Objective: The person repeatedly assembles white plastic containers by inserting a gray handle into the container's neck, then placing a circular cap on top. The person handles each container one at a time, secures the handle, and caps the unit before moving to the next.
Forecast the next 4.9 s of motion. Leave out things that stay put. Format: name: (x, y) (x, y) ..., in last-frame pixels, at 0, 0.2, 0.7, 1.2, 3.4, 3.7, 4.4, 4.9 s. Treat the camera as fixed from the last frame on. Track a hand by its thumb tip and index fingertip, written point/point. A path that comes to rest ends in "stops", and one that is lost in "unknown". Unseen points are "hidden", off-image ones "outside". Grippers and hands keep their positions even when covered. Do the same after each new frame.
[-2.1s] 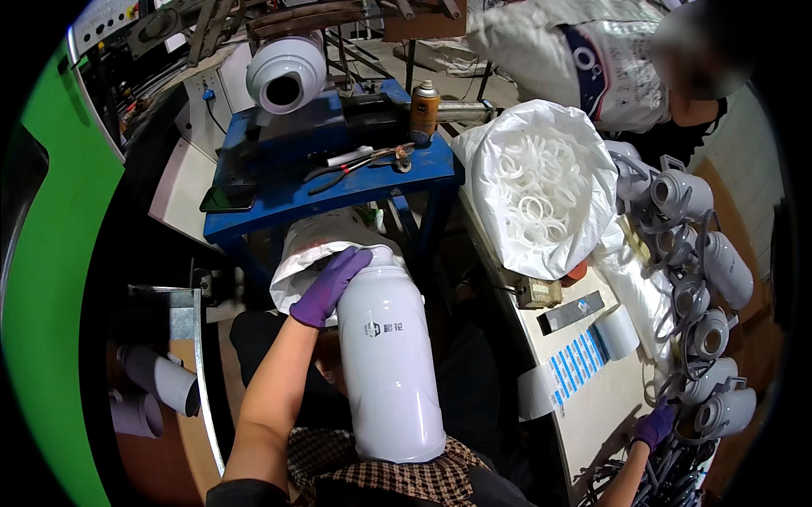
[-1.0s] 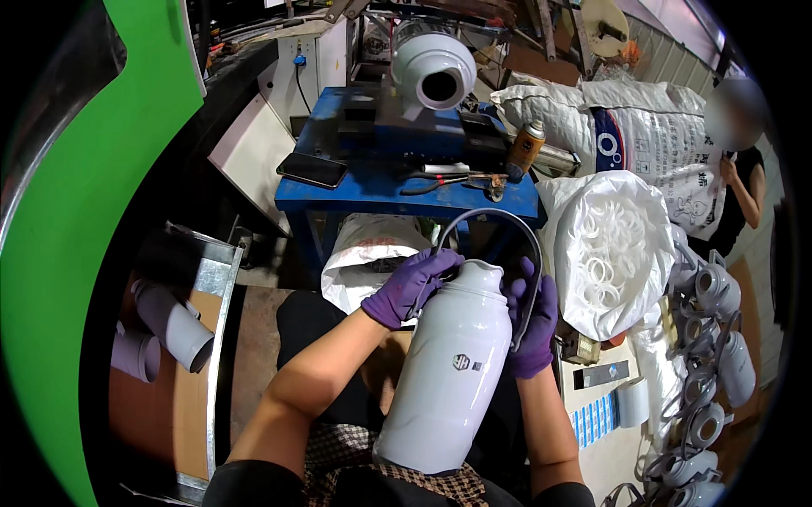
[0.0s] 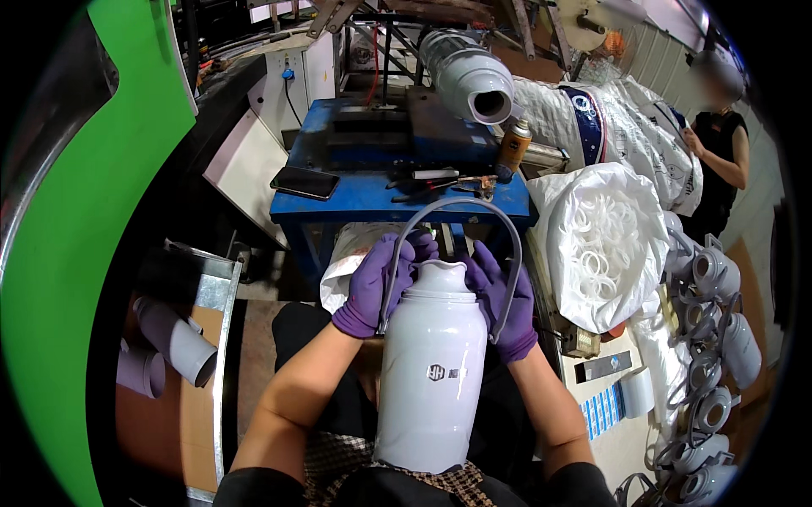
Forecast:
white plastic flask shell: (431, 368) (433, 363) (467, 364) (461, 369) hidden hidden hidden hidden
white plastic flask shell: (175, 342) (175, 342) (175, 342) (175, 342) (197, 315) (262, 361) (321, 402) (348, 300)
left hand: (383, 239)/(414, 241) (392, 231)/(430, 249) (412, 254)/(441, 261) (419, 251)/(445, 259) (187, 378)/(189, 361) (206, 429)/(188, 390) (343, 436)/(307, 373) (396, 388)/(401, 339)
right hand: (517, 258)/(480, 247) (492, 265)/(473, 248) (488, 287)/(471, 285) (506, 245)/(468, 239) (498, 356)/(491, 347) (381, 351)/(390, 308) (357, 477)/(321, 354) (392, 448)/(395, 429)

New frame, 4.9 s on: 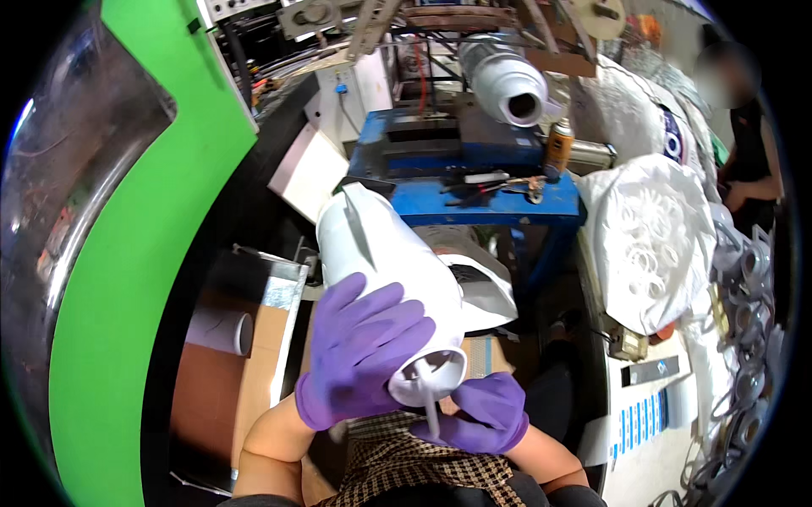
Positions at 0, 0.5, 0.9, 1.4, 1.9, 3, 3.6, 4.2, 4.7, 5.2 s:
white plastic flask shell: (391, 292) (462, 345) (464, 311) (499, 297) (489, 337) (482, 337) (487, 339) (513, 350) (524, 354) (601, 391)
white plastic ring: hidden hidden hidden (643, 285) (627, 321) (509, 360) hidden hidden hidden hidden
left hand: (430, 373)/(433, 325) (491, 392)/(497, 355) (490, 350)/(495, 328) (475, 329)/(464, 288) (482, 365)/(481, 328) (493, 377)/(501, 335) (501, 384)/(520, 354) (501, 395)/(521, 365) (447, 376)/(462, 361) (503, 425)/(520, 464)
right hand: (422, 430)/(425, 411) (473, 407)/(477, 387) (472, 386)/(481, 352) (623, 298)/(636, 279) (626, 331)/(633, 315) (498, 383)/(505, 368) (495, 388)/(495, 381) (493, 403)/(493, 389) (604, 456)/(622, 448) (614, 456)/(622, 452)

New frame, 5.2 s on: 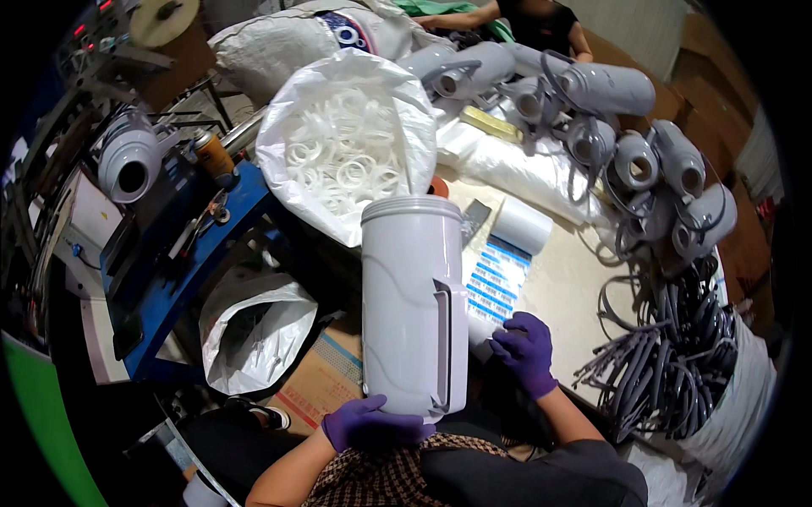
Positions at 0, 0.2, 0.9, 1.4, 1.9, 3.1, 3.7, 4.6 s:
white plastic flask shell: (129, 156) (129, 156) (129, 156) (129, 156) (243, 322) (256, 390) (297, 390) (290, 385)
white plastic flask shell: (414, 311) (414, 310) (407, 304) (202, 368) (99, 320) (127, 158) stops
gray arched handle: hidden hidden hidden hidden hidden hidden (603, 229) (203, 242)
small blue and white sticker: hidden (485, 266) (437, 234) (224, 239) (60, 255) hidden hidden hidden
left hand: (377, 401)/(422, 417) (388, 398)/(424, 413) (383, 405)/(416, 416) (236, 476)/(206, 450) (136, 411)/(104, 392) (182, 362)/(176, 334) (220, 319)/(228, 310) (184, 324)/(217, 296)
right hand: (501, 334)/(503, 326) (491, 279)/(487, 271) (438, 234)/(443, 177) (174, 214)/(166, 176) (354, 365)/(364, 342) (364, 240)/(368, 241) (618, 267)/(617, 249) (264, 245)/(256, 258)

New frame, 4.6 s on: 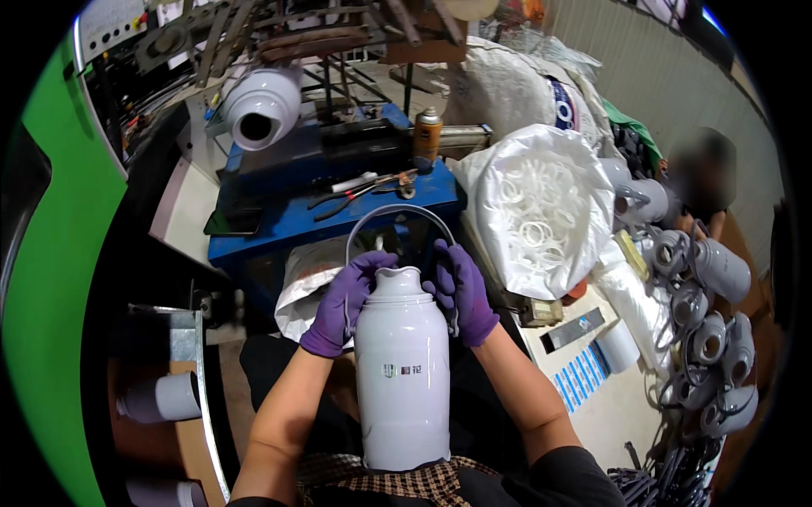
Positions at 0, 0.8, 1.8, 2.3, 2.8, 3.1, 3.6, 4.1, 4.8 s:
white plastic flask shell: (402, 371) (379, 378) (382, 378) (390, 378) (391, 378) (403, 376) (654, 149) hidden hidden
white plastic flask shell: (160, 398) (160, 398) (160, 398) (160, 398) (160, 398) (160, 398) (160, 398) (160, 398) (149, 420)
gray arched handle: (401, 207) (378, 205) (374, 220) (291, 426) (375, 219) (389, 214) (667, 276) hidden hidden
left hand: (331, 261)/(379, 258) (339, 279)/(350, 297) (323, 259)/(366, 277) (355, 279)/(390, 285) (353, 266)/(393, 277) (342, 264)/(376, 262) (321, 279)/(334, 269) (195, 378)/(200, 367) (181, 404)/(178, 438)
right hand: (454, 246)/(437, 251) (431, 259)/(405, 247) (427, 254)/(397, 251) (382, 395)/(375, 383) (419, 261)/(409, 265) (440, 248)/(409, 250) (657, 226)/(647, 218) (484, 354)/(480, 270) (384, 496)/(298, 417)

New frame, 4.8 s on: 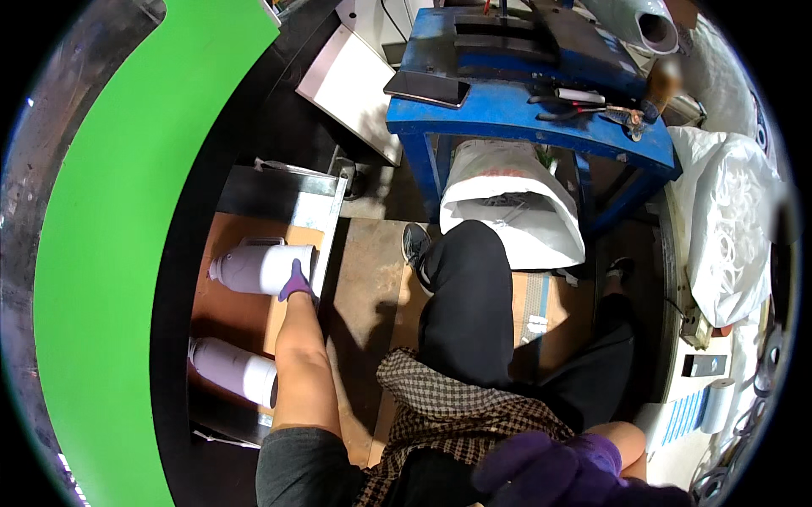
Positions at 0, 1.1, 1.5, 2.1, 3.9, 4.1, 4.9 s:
white plastic flask shell: (263, 269) (619, 328) (671, 339) (595, 274) (588, 275) (598, 293) (697, 349)
left hand: (305, 260)/(286, 291) (476, 246)/(514, 229) (603, 351)/(629, 280) (598, 317)/(615, 290) (592, 333)/(614, 302) (590, 340)/(609, 308) (590, 403)/(599, 398)
right hand: outside/(657, 447) (601, 342)/(600, 330) (653, 345)/(665, 330) (569, 346)/(587, 316) (585, 336)/(586, 327) (572, 344)/(575, 333) (663, 418)/(670, 418)

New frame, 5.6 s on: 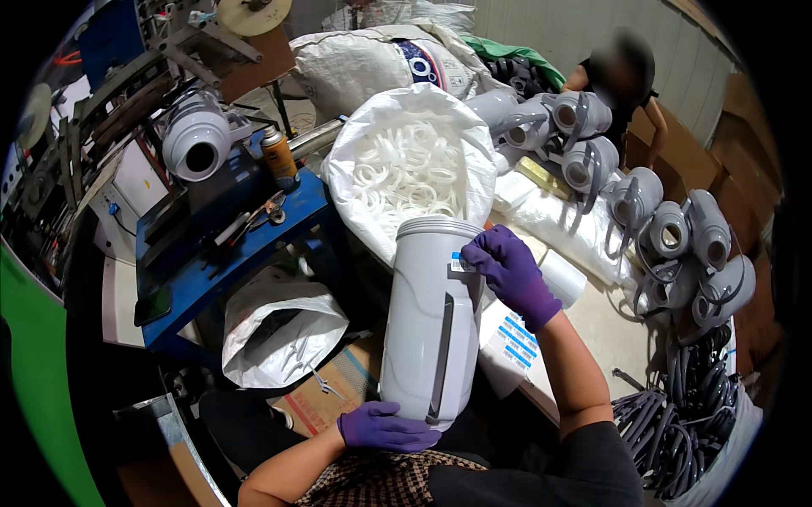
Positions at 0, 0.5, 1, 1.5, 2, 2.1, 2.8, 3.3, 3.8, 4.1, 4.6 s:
white plastic flask shell: (197, 137) (197, 137) (201, 132) (357, 330) (321, 417) (328, 412) (277, 387) (310, 403) (317, 400) (313, 406) (329, 388)
white plastic flask shell: (433, 323) (418, 320) (186, 366) (159, 220) (185, 131) (200, 145) stops
gray arched handle: hidden hidden hidden hidden hidden hidden hidden hidden hidden (664, 248) (278, 232)
bunch of gray handles: (647, 431) (647, 431) (647, 431) (647, 431) (647, 431) (647, 431) (647, 431) (636, 430) (633, 346) stops
small blue and white sticker: (457, 261) (473, 240) (138, 301) (179, 136) hidden hidden hidden hidden hidden hidden hidden
left hand: (392, 409)/(424, 420) (378, 428)/(392, 412) (212, 472)/(186, 446) (183, 299)/(148, 268) (239, 194)/(250, 151) (277, 283)/(305, 208) (192, 292)/(207, 272) (248, 308)/(271, 305) (246, 311)/(267, 307) (236, 323)/(254, 319) (244, 306)/(276, 286)
right hand: (470, 254)/(474, 260) (470, 228)/(471, 224) (220, 192)/(224, 166) (441, 364)/(455, 331) (394, 425)/(387, 401) (389, 425)/(380, 401) (404, 256)/(408, 241) (639, 426)/(622, 402) (655, 324)/(657, 309) (679, 260)/(680, 250) (342, 272)/(327, 269)

